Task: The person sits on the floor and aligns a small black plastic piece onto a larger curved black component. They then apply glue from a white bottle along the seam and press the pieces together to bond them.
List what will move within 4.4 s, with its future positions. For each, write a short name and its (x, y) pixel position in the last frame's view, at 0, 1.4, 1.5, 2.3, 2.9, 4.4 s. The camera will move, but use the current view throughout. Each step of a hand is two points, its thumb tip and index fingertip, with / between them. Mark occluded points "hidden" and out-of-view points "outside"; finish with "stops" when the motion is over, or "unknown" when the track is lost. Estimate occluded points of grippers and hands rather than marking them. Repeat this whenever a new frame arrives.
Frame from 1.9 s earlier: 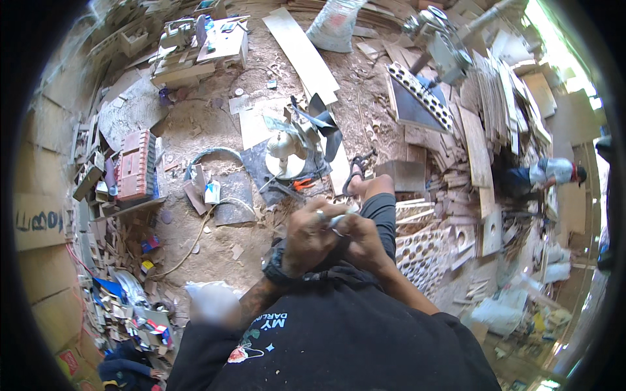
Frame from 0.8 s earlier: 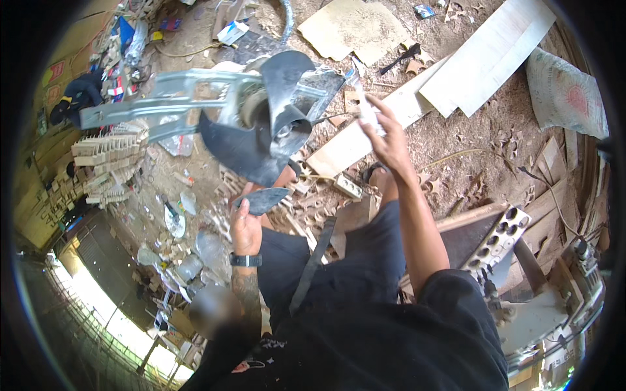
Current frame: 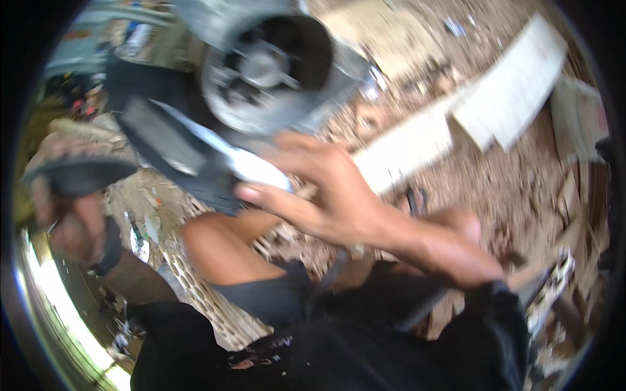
white glue bottle: (256, 171) (280, 174) (275, 173) (434, 47) (429, 25) (425, 69)
small black plastic blade fragment: (83, 174) (136, 175) (136, 174) (144, 175) (188, 173) (146, 182)
black plastic fan propeller: (245, 78) (214, 93) (210, 94) (241, 64) (255, 61) (252, 68)
left hand: (45, 176)/(54, 156) (113, 186)/(116, 164) (113, 186)/(117, 163) (127, 183)/(128, 162) (158, 178)/(167, 147) (123, 188)/(128, 163)
right hand: (252, 196)/(251, 175) (265, 193)/(256, 162) (262, 194)/(255, 161) (451, 36)/(394, 24) (437, 16)/(399, 14) (437, 59)/(410, 64)

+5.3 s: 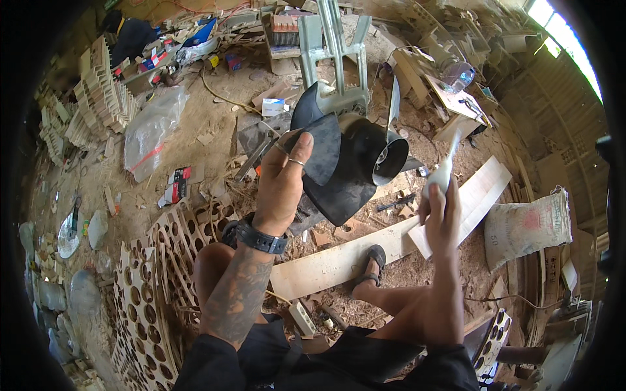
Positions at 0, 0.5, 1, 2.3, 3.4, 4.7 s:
white glue bottle: (440, 177) (454, 122) (463, 108) (445, 98) (443, 104) (443, 128)
small black plastic blade fragment: (316, 147) (329, 138) (350, 138) stops
left hand: (303, 137)/(312, 138) (320, 124)/(326, 126) (335, 121)/(349, 124) stops
right hand: (434, 184)/(428, 184) (455, 126)/(455, 121) (463, 108)/(467, 103) (444, 99)/(449, 93) (442, 105)/(445, 100) (441, 128)/(444, 123)

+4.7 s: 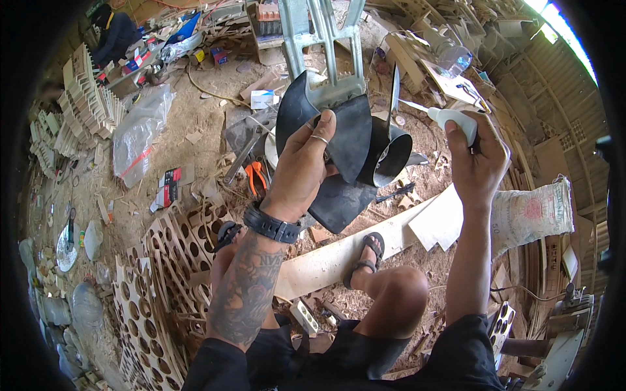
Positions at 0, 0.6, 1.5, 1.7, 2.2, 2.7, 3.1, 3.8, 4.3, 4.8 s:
white glue bottle: (454, 123) (452, 135) (455, 154) (456, 157) (470, 160) (426, 107) (421, 105) (413, 101) (407, 103) (406, 103)
small black plastic blade fragment: (348, 136) (348, 136) (348, 137) (348, 137) (347, 141) (331, 112) (331, 131) (336, 136) stops
black plastic fan propeller: (375, 152) (375, 152) (375, 152) (375, 152) (375, 152) (375, 146) (375, 142) (380, 140) stops
left hand: (327, 113)/(346, 116) (324, 117)/(342, 119) (325, 116)/(345, 118) (324, 117)/(343, 117) (324, 119)/(344, 120) (319, 96)/(320, 98) (327, 125)/(323, 124) (336, 140)/(327, 131) (336, 143)/(328, 135) (334, 144)/(327, 136)
right hand: (452, 124)/(454, 118) (450, 136)/(454, 132) (454, 152)/(456, 147) (455, 155)/(458, 150) (473, 160)/(472, 154) (427, 112)/(420, 109) (420, 109)/(415, 104) (409, 108)/(408, 102) (402, 111)/(405, 103) (400, 111)/(403, 103)

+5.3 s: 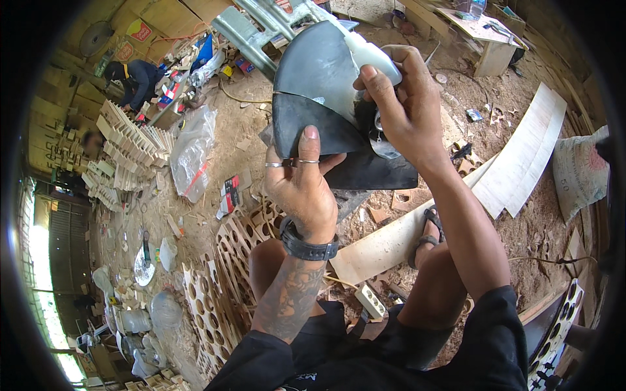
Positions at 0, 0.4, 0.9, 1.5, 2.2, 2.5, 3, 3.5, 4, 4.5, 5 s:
white glue bottle: (373, 60) (366, 62) (360, 68) (355, 70) stops
small black plastic blade fragment: (312, 127) (314, 132) (315, 143) (316, 149) (319, 153) (317, 154) (318, 150) stops
black plastic fan propeller: (363, 109) (359, 113) (357, 118) stops
left hand: (310, 131)/(305, 128) (311, 135)/(302, 134) (314, 144)/(300, 139) (316, 148)/(302, 140) (317, 153)/(304, 147) (316, 154)/(304, 147) (317, 150)/(307, 144) (318, 149)/(307, 143) (317, 149)/(306, 141) (315, 148)/(301, 141) (313, 148)/(300, 140)
right hand: (366, 72)/(376, 61) (360, 76)/(373, 68) (352, 82)/(364, 65) (349, 85)/(362, 68) (345, 87)/(359, 68) (347, 84)/(362, 66) (347, 87)/(361, 68) stops

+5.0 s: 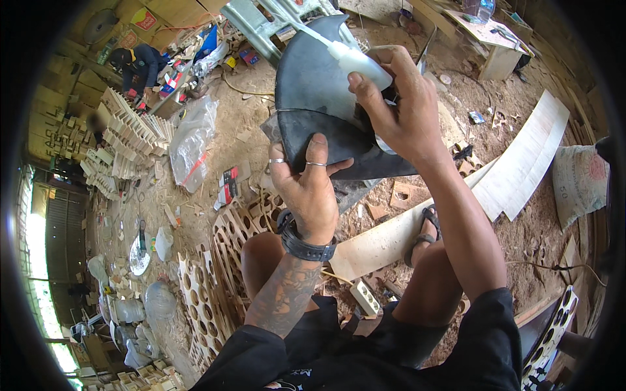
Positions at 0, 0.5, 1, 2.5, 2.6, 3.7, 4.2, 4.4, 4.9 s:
white glue bottle: (361, 65) (357, 69) (354, 70) (345, 80) stops
small black plastic blade fragment: (321, 138) (323, 145) (328, 152) (329, 159) stops
black plastic fan propeller: (362, 112) (359, 115) (358, 115) (346, 122) stops
left hand: (317, 138)/(304, 130) (321, 144)/(307, 134) (325, 151)/(311, 139) (299, 142)/(312, 159) (298, 142)/(312, 160) (294, 135)/(305, 138) (289, 134)/(305, 146) (286, 133)/(300, 140) (284, 135)/(296, 139)
right hand: (351, 80)/(369, 62) (350, 82)/(366, 62) (349, 84)/(361, 65) (339, 95)/(356, 74) (339, 94)/(356, 73) (344, 89)/(354, 70) (341, 94)/(352, 72) stops

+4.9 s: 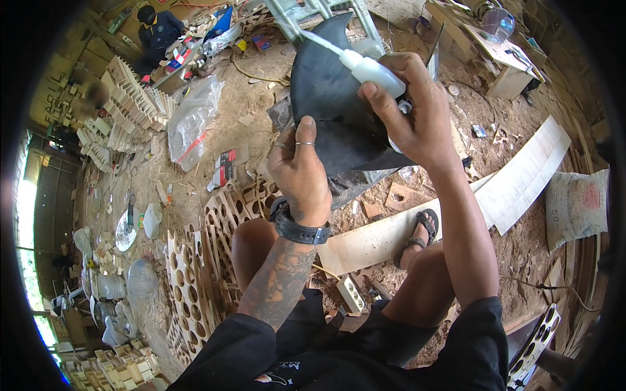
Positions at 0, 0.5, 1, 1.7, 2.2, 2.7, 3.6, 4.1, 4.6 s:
white glue bottle: (375, 73) (461, 165) (402, 179) stops
small black plastic blade fragment: (343, 147) (345, 149) (348, 153) (348, 157) (348, 158) (346, 156) (346, 158) (349, 161) (349, 162)
black plastic fan propeller: (370, 111) (382, 109) stops
left hand: (303, 119)/(313, 124) (307, 126)/(317, 134) (306, 128)/(312, 132) (308, 135)/(311, 150) (308, 137)/(315, 154) (308, 136)/(312, 141) (305, 136)/(311, 140) (308, 143)/(308, 149) (310, 146)/(311, 153)
right hand: (371, 87)/(381, 68) (442, 149)/(434, 162) (379, 154)/(372, 162) (382, 154)/(380, 159) (385, 154)/(378, 159) (385, 154)/(380, 156) (385, 155)/(378, 156) (388, 158)/(382, 158) (389, 159)/(383, 157)

